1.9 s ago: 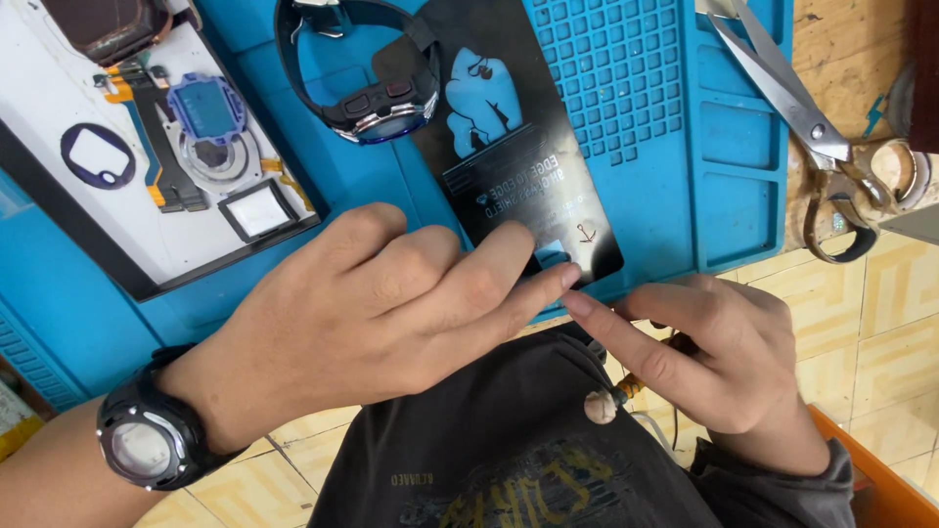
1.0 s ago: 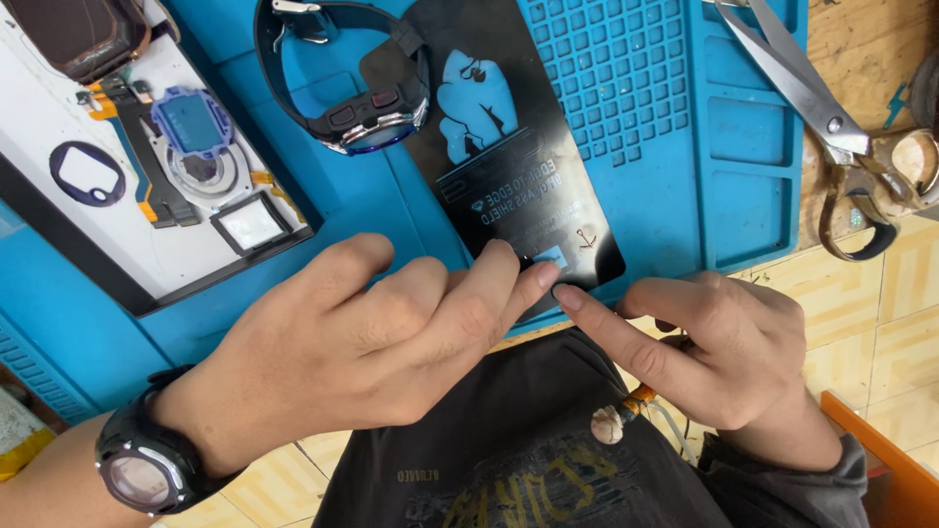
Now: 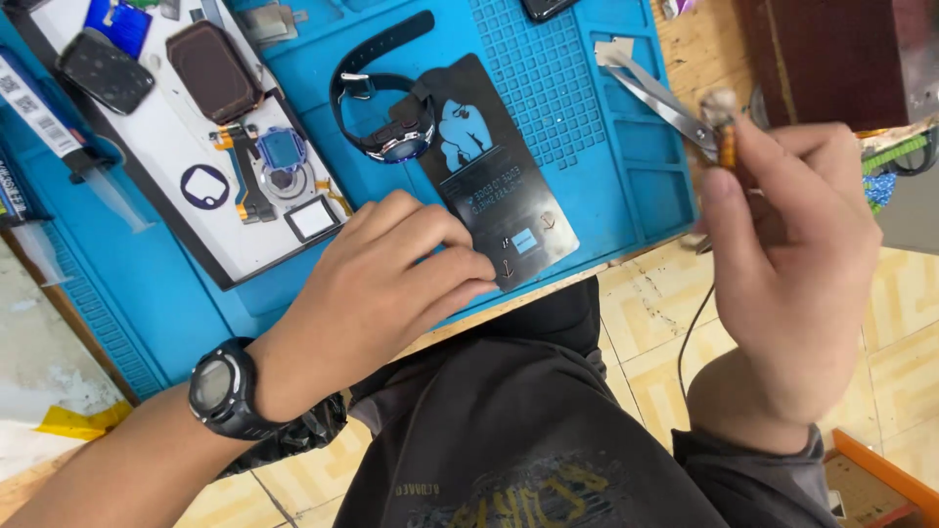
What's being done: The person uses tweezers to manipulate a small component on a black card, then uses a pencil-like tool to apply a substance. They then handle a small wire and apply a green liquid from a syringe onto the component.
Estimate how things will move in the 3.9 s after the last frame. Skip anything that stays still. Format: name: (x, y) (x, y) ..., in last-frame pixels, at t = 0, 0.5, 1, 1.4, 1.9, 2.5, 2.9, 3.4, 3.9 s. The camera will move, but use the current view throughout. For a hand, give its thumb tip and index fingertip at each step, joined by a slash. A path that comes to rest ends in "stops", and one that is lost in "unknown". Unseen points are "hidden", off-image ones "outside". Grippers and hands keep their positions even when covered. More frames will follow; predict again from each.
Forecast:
orange and black pencil-like tool: (728, 150) (637, 160) (626, 171) stops
tiny metal pin component: (508, 270) (502, 284) (501, 295) (501, 307) (508, 295) (503, 283) (502, 284) hidden hidden
left hand: (494, 284)/(479, 273) (500, 287)/(497, 273) (503, 272)/(492, 271) (488, 321)/(495, 301) (491, 315)/(499, 303) (483, 317)/(489, 301) (476, 310)/(492, 300) (475, 309)/(493, 299) (483, 317)/(494, 290)
right hand: (723, 170)/(731, 109) (616, 148)/(629, 107) (640, 234)/(644, 209) (547, 289)/(540, 272) (522, 313)/(548, 285) (517, 306)/(521, 273) (524, 301)/(514, 279) (506, 310)/(510, 279) (506, 311)/(507, 281)

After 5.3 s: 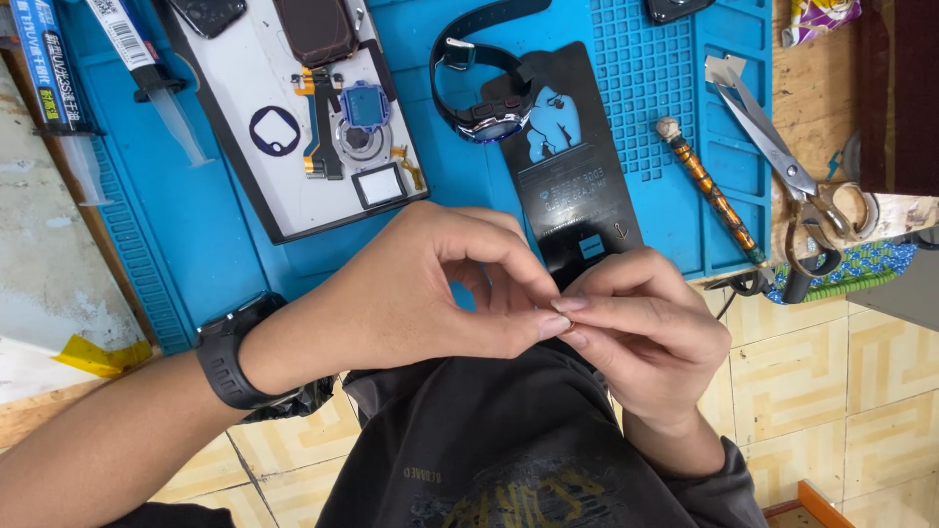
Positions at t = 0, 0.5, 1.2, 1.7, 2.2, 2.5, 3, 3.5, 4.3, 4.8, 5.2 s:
tiny metal pin component: (565, 317) (560, 303) (571, 309) (568, 315) (570, 315) (568, 314) (567, 318) (555, 349) stops
left hand: (562, 322)/(563, 316) (564, 316)/(558, 317) (553, 297)/(550, 317) (551, 298)/(544, 319) (552, 300)/(545, 320) (548, 301)/(543, 318) (549, 303)/(542, 323) (532, 334)/(512, 359) (539, 337)/(521, 360) stops
right hand: (563, 331)/(569, 300) (562, 323)/(571, 296) (577, 319)/(600, 303) (583, 320)/(600, 314) (585, 318)/(600, 317) (584, 317)/(599, 311) (583, 319)/(598, 318) (582, 354)/(587, 337) (567, 351)/(576, 339) (566, 353)/(576, 341) (564, 346)/(575, 337)

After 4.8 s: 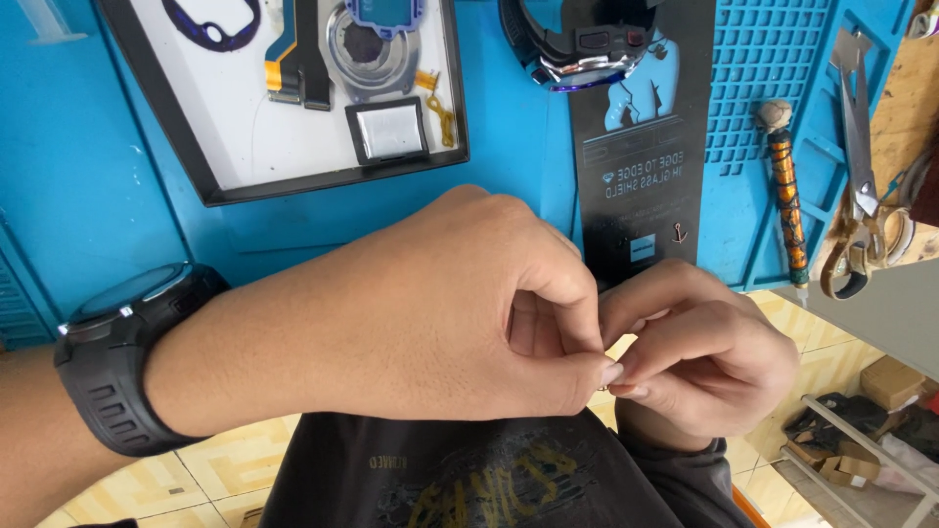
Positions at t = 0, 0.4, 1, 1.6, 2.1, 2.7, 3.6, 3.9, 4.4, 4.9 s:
tiny metal pin component: (605, 386) (605, 385) (606, 379) (609, 373) (607, 372) (606, 370) (611, 368) (612, 367) (619, 378) (661, 299)
left hand: (606, 375)/(574, 402) (609, 374)/(574, 397) (599, 366)/(573, 390) (601, 361)/(579, 384) (599, 360)/(578, 382) (601, 361)/(579, 384) (606, 359)/(584, 381) (599, 360)/(586, 384) (613, 362)/(601, 390) (657, 297)/(625, 318)
right hand: (614, 385)/(622, 367) (613, 376)/(622, 361) (610, 370)/(622, 361) (614, 366)/(628, 356) (609, 367)/(627, 355) (611, 364)/(625, 354) (617, 358)/(634, 352) (633, 354)/(646, 345) (739, 399)/(724, 370) (480, 338)/(477, 337)

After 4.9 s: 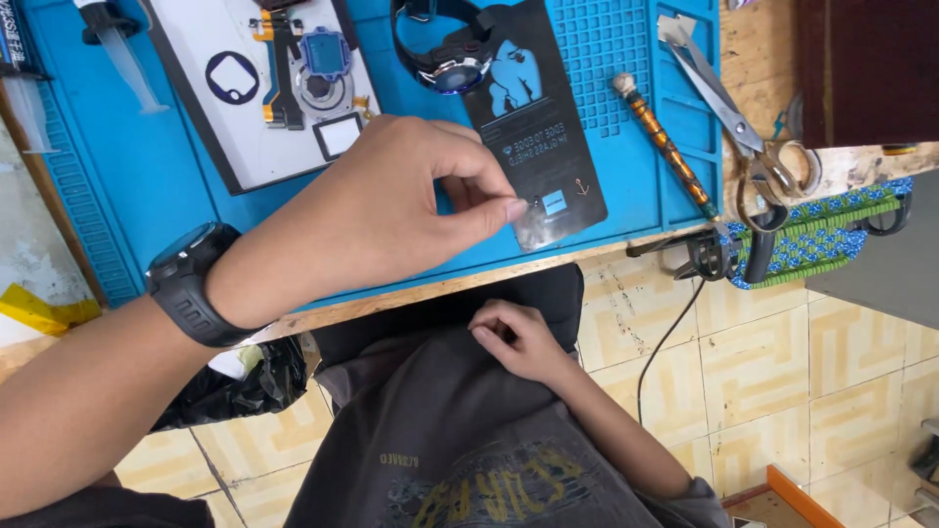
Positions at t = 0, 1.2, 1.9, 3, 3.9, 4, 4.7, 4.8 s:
tiny metal pin component: (527, 210) (504, 237) (498, 241) (498, 231) (482, 226) (483, 235) (473, 219) (474, 220)
left hand: (519, 206)/(509, 230) (488, 219)/(474, 250) (485, 219)/(476, 250) (478, 211)/(464, 235) (479, 212)/(472, 234) (479, 224)/(461, 250) (475, 206)/(448, 232) (477, 208)/(450, 234)
right hand: (476, 328)/(475, 329) (516, 244)/(525, 235) (504, 245)/(517, 237) (517, 238)/(528, 232) (514, 233)/(524, 230) (509, 236)/(516, 229) (526, 180)/(534, 177) (525, 177)/(535, 177)

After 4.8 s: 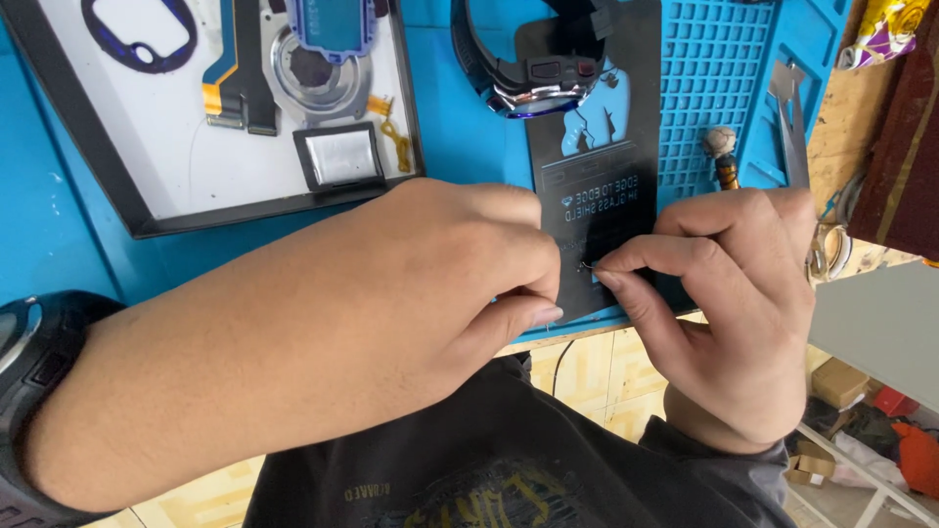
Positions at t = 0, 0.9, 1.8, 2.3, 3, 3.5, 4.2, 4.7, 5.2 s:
tiny metal pin component: (549, 327) (553, 328) (558, 337) (560, 342) (566, 338) (566, 338) (568, 337) (567, 337) (585, 322)
left hand: (554, 310)/(509, 339) (546, 317)/(513, 347) (545, 324)/(481, 361) (560, 332)/(515, 365) (564, 325)/(520, 354) (566, 324)/(514, 357) (566, 334)/(518, 353) (567, 331)/(523, 352) (619, 325)/(601, 322)
right hand: (603, 258)/(613, 258) (600, 269)/(614, 284) (607, 279)/(619, 297) (594, 364)/(583, 342) (571, 353)/(563, 337) (573, 350)/(564, 331) (579, 347)/(564, 331) (570, 343)/(566, 330) (774, 364)/(768, 358)

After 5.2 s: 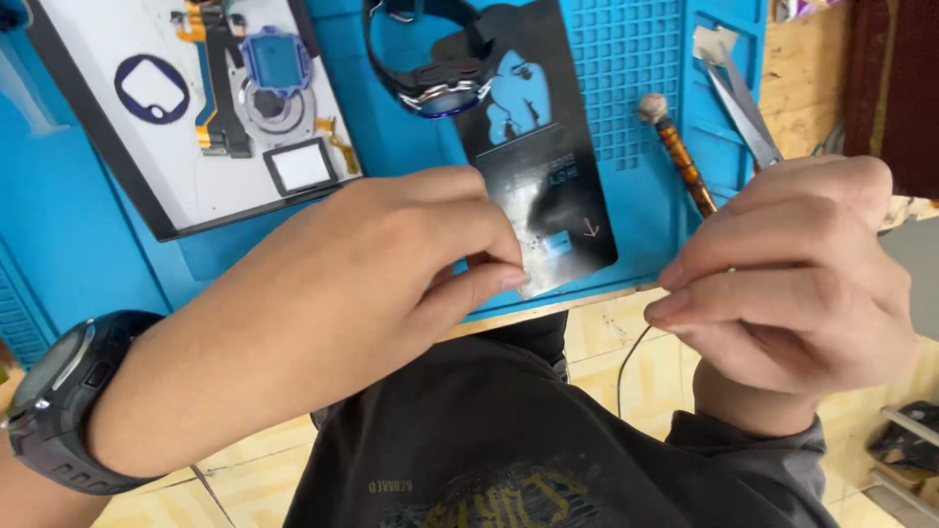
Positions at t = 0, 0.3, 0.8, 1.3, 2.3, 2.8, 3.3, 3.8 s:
tiny metal pin component: (519, 289) (533, 269) (553, 238) (572, 209) stops
left hand: (516, 279)/(511, 281) (579, 203)/(545, 228) (593, 202)/(570, 214) (600, 191)/(556, 206) (525, 200)/(537, 209) (509, 173)/(523, 202) (640, 474)/(645, 393) (494, 419)/(497, 398)
right hand: (664, 303)/(664, 300) (700, 291)/(712, 293) (699, 277)/(700, 269) (658, 285)/(657, 259) (648, 283)/(642, 274) (658, 299)/(653, 293) (640, 442)/(644, 431) (583, 390)/(605, 395)

